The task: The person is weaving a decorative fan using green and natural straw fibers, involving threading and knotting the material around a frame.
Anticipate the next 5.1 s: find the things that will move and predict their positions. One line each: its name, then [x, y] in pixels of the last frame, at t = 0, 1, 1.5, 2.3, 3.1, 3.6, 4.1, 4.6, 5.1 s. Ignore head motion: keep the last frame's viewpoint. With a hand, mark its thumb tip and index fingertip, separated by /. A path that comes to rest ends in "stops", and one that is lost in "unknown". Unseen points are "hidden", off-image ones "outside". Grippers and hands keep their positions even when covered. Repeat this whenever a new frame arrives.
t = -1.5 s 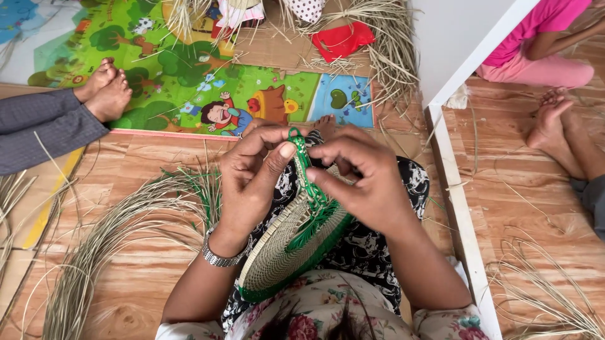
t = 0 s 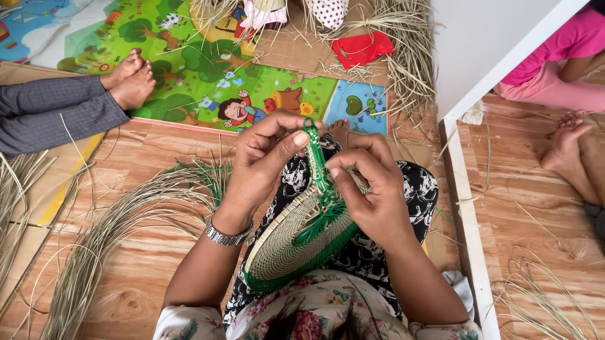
round green and natural straw woven fan: [302, 231] [305, 232] [312, 233] [310, 192] [312, 197] [302, 198] [304, 197] [306, 192] [324, 177]
black-handled awl: hidden hidden [386, 173] [406, 186] [403, 206] hidden hidden hidden [375, 195]
left hand: [307, 139]/[313, 125] [327, 140]/[329, 122] [350, 163]/[343, 130] [374, 210]/[367, 198] [362, 222]/[357, 215] [307, 205]/[296, 194] [286, 203]/[295, 192] [269, 196]/[275, 194] [344, 224]/[330, 208]
right hand: [336, 163]/[327, 163] [336, 172]/[338, 179] [355, 170]/[357, 178] [388, 203]/[385, 205] [376, 218]/[376, 217] [315, 200]/[316, 201] [312, 197]/[315, 201] [301, 202]/[303, 204] [355, 206]/[356, 205]

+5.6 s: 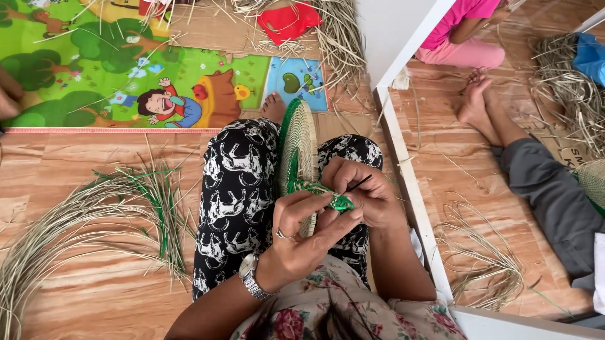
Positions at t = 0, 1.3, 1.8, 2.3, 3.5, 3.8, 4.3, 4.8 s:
round green and natural straw woven fan: [300, 168] [290, 175] [301, 174] [306, 181] [292, 163] [292, 167] [296, 163] [292, 167]
black-handled awl: [360, 183] [392, 204] [386, 208] hidden hidden hidden hidden hidden
left hand: [347, 217]/[357, 213] [392, 240]/[399, 230] [378, 247]/[395, 233] [349, 204]/[350, 185] [315, 162]/[304, 147] [313, 167]/[298, 148] [311, 175]/[304, 172] [313, 177]/[303, 175]
right hand: [343, 198]/[343, 197] [390, 229]/[383, 228] [384, 231]/[382, 233] [388, 200]/[383, 183] [312, 162]/[317, 171] [315, 169]/[318, 175] [326, 169]/[327, 177] [329, 176]/[330, 180]

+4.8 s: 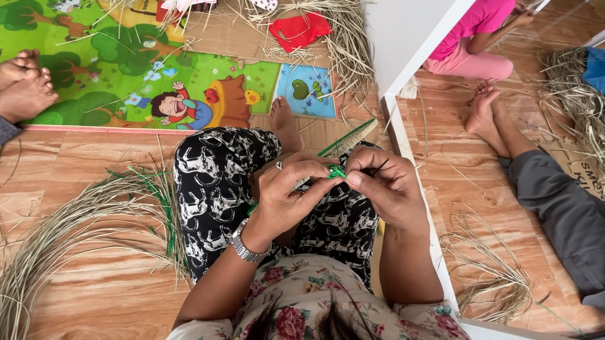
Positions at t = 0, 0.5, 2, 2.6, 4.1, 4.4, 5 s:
round green and natural straw woven fan: [315, 166] [317, 166] [310, 165] [319, 163] [314, 164] [314, 160] [325, 155]
black-handled awl: hidden hidden [429, 161] [426, 167] [370, 189] [365, 182] [409, 157]
left hand: [334, 177]/[326, 174] [338, 183]/[324, 179] [364, 191]/[356, 167] [366, 195]/[372, 186] [370, 191]/[368, 180] [372, 186]/[364, 174] [372, 186]/[350, 180]
right hand: [350, 176]/[350, 180] [349, 185]/[348, 187] [389, 180]/[387, 175] [406, 186]/[396, 180] [426, 184]/[410, 190] [419, 185]/[408, 189] [403, 174]/[397, 170]

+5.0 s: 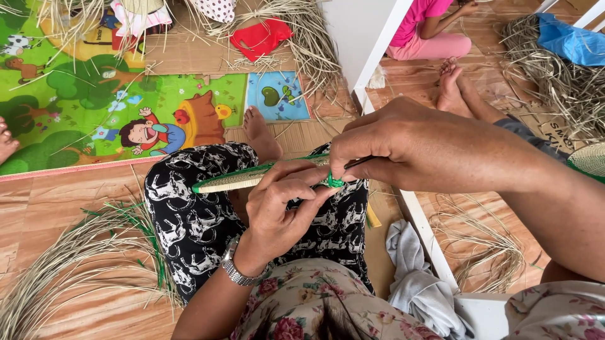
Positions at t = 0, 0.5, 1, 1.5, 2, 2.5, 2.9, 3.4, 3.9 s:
round green and natural straw woven fan: [279, 172] [273, 173] [270, 185] [267, 183] [269, 182] [271, 182] [267, 183] stops
black-handled awl: [359, 161] [352, 158] [368, 159] [386, 160] [381, 165] [381, 161] [367, 168] [372, 158] [379, 166]
left hand: [334, 193]/[308, 192] [326, 184]/[301, 185] [325, 185]/[295, 185] [322, 179]/[294, 173] [321, 178]/[297, 172] [329, 176]/[323, 163] [319, 167]/[308, 156] [323, 171]/[308, 158] [322, 174]/[308, 161]
right hand: [357, 178]/[349, 176] [357, 171]/[336, 167] [344, 163]/[336, 163] [345, 158]/[336, 153] [388, 139]/[332, 135] [360, 145]/[332, 144] [361, 148]/[330, 144] [352, 142]/[334, 139] [361, 153]/[328, 148]

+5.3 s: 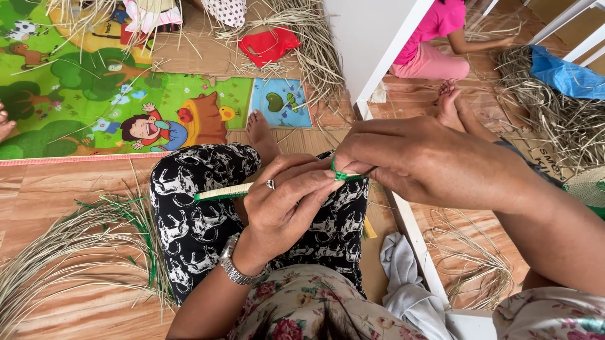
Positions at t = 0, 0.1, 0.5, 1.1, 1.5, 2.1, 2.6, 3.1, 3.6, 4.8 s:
round green and natural straw woven fan: [282, 185] [281, 184] [281, 181] [282, 175] [279, 175] [285, 181] [288, 182] [291, 180] [295, 181] [295, 184]
black-handled awl: [369, 172] [379, 182] [383, 181] [455, 132] [401, 164] [403, 154] [374, 170] [387, 153] [421, 117] [411, 153]
left hand: [339, 184]/[329, 173] [339, 181]/[330, 171] [344, 164]/[334, 148] [358, 141]/[347, 131] [346, 143]/[339, 101] [347, 166]/[348, 139] [348, 151]/[345, 131] [343, 152]/[346, 128] [358, 157]/[358, 135] [347, 172]/[343, 151]
right hand: [373, 171]/[355, 167] [391, 174]/[352, 161] [381, 162]/[356, 142] [381, 131]/[378, 113] [368, 163]/[372, 152] [360, 165]/[363, 168] [341, 168]/[346, 170] [392, 145]/[337, 152] [390, 143]/[379, 146] [383, 164]/[376, 162]

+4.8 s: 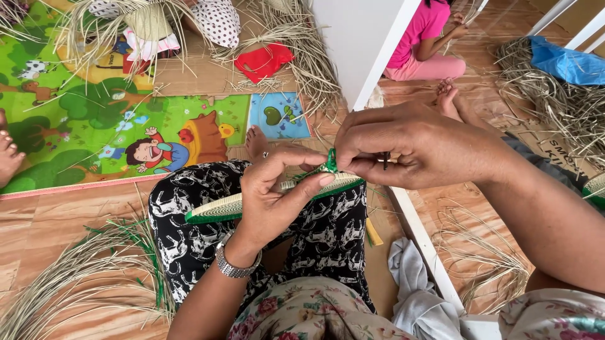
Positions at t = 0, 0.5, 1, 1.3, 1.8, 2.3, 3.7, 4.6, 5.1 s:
round green and natural straw woven fan: [276, 197] [276, 197] [276, 197] [275, 197] [278, 196] [274, 191] [239, 248] [238, 249] [242, 246]
black-handled awl: [386, 159] [386, 154] [383, 150] [388, 152] [378, 159] hidden hidden [267, 81] [224, 64]
left hand: [328, 181]/[320, 161] [327, 176]/[324, 159] [328, 172]/[325, 157] [327, 169]/[325, 156] [325, 156]/[326, 138] [328, 141]/[330, 135] [219, 190]/[225, 164] [197, 183]/[205, 174] [194, 182]/[201, 164]
right hand: [361, 171]/[351, 170] [366, 176]/[350, 172] [366, 167]/[350, 162] [358, 170]/[347, 167] [359, 151]/[350, 150] [362, 145]/[355, 139] [257, 188]/[236, 181] [226, 166]/[215, 168] [218, 162]/[218, 177]

